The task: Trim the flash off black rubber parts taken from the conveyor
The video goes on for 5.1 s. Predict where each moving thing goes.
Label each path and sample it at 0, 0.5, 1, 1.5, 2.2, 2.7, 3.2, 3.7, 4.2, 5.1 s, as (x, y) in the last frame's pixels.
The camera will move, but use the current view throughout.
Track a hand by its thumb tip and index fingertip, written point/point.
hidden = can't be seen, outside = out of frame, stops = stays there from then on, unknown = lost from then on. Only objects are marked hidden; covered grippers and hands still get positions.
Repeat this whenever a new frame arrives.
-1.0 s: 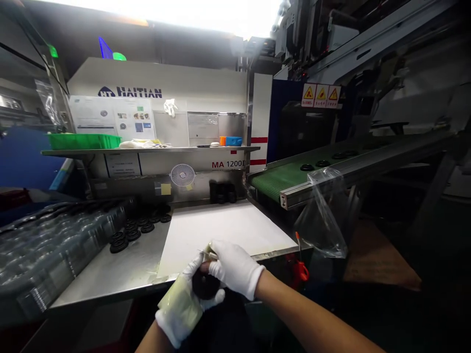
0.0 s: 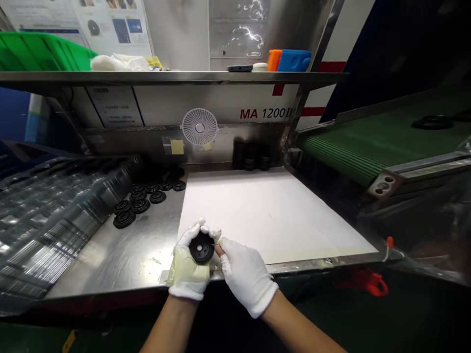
slim metal utility knife: (216, 245) (212, 251) (203, 256) (207, 253) (202, 258) (206, 259) stops
left hand: (201, 226)/(200, 221) (195, 231)/(200, 221) (191, 224)/(190, 218) (194, 225)/(195, 222) (190, 227)/(190, 220) (196, 224)/(195, 222) (197, 224)/(197, 222) (194, 230)/(198, 225) (194, 231)/(197, 221) (193, 232)/(192, 225)
right hand: (219, 248)/(221, 256) (215, 253)/(215, 258) (208, 257)/(207, 264) (212, 258)/(210, 263) (209, 261)/(208, 269) (212, 263)/(210, 270) (215, 262)/(212, 267) (214, 264)/(212, 271) stops

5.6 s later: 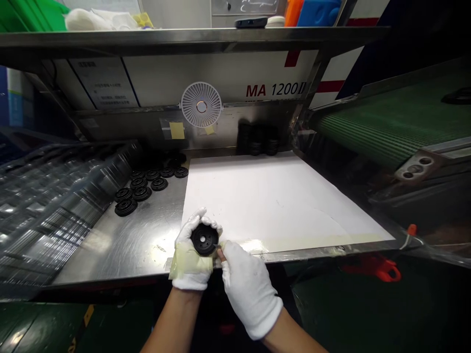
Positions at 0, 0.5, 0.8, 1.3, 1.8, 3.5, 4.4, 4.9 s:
black round rubber part: (205, 238) (205, 238) (201, 237) (199, 239) (195, 246) (199, 254) (197, 275) (203, 280)
slim metal utility knife: (218, 247) (221, 244) (222, 254) (243, 245) (216, 251) hidden (257, 257) (253, 263)
left hand: (200, 218)/(203, 212) (197, 223)/(202, 212) (193, 220)/(198, 211) (189, 217)/(192, 211) (184, 230)/(192, 217) (190, 235)/(206, 230) (193, 242)/(213, 254) (197, 246)/(219, 288)
right hand: (225, 253)/(222, 259) (226, 250)/(222, 257) (223, 258)/(228, 266) (245, 252)/(239, 257) (218, 253)/(226, 273) unknown

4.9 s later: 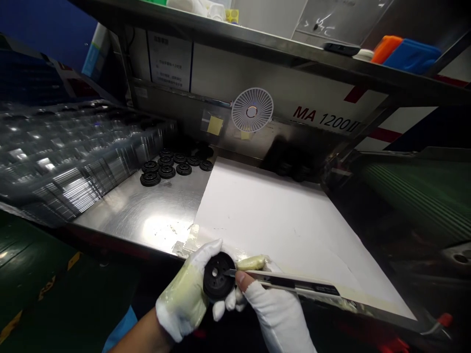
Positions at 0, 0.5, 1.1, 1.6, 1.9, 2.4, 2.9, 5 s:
black round rubber part: (219, 276) (220, 279) (223, 278) (223, 276) (224, 274) (225, 260) (224, 261) (156, 167)
slim metal utility knife: (281, 281) (275, 277) (283, 285) (284, 283) (285, 283) (305, 283) (284, 280) hidden
left hand: (218, 240)/(236, 291) (219, 242)/(244, 293) (221, 241)/(236, 296) (221, 240)/(245, 291) (219, 238)/(246, 287) (230, 248)/(240, 254) (237, 265)/(233, 253) unknown
right hand: (235, 270)/(240, 300) (237, 269)/(237, 305) (240, 272)/(241, 308) (242, 271)/(243, 305) (242, 268)/(242, 298) (262, 261)/(264, 261) (255, 264)/(255, 267) unknown

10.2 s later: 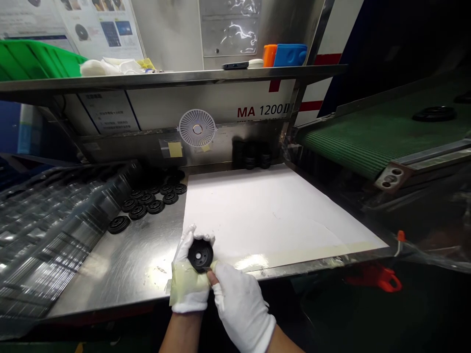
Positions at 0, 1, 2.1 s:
right hand: (215, 273)/(215, 281) (218, 276)/(217, 283) (219, 279)/(219, 291)

